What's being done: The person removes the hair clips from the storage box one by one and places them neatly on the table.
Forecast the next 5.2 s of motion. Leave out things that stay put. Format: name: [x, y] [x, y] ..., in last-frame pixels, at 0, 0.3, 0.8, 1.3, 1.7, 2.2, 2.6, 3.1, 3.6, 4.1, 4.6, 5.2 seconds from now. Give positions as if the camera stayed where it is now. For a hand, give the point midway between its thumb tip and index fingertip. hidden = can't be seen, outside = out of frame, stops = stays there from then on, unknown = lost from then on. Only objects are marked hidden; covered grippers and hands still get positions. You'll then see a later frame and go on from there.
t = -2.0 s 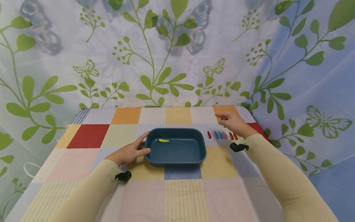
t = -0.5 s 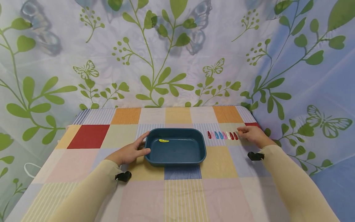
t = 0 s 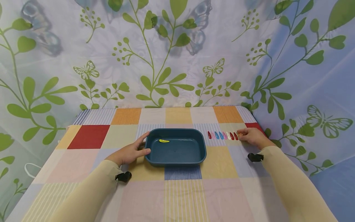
right hand: [241, 136] [241, 136] [241, 136] [242, 136] [242, 136] [242, 136] [242, 136] [241, 136] [242, 131] [207, 118] [169, 136] [165, 142]

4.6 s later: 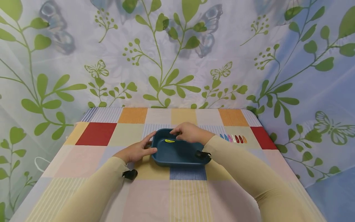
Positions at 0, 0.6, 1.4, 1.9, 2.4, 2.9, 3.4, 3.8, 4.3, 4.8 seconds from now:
right hand: [176, 136] [171, 142] [171, 142] [172, 144] stops

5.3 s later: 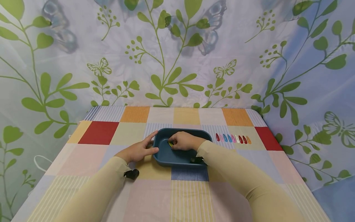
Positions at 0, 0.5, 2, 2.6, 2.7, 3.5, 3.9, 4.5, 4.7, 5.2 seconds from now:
yellow hair clip: [171, 144] [170, 144] [203, 122] [241, 125] [246, 127] [254, 138] stops
right hand: [172, 145] [172, 143] [205, 121] [243, 124] [247, 126] [258, 139] stops

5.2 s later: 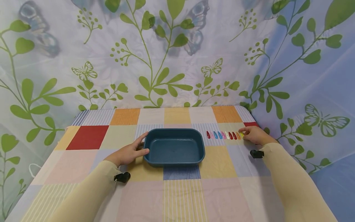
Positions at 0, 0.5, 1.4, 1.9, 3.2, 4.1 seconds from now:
right hand: [245, 136] [245, 135] [244, 136] [245, 136] [232, 126] [218, 122]

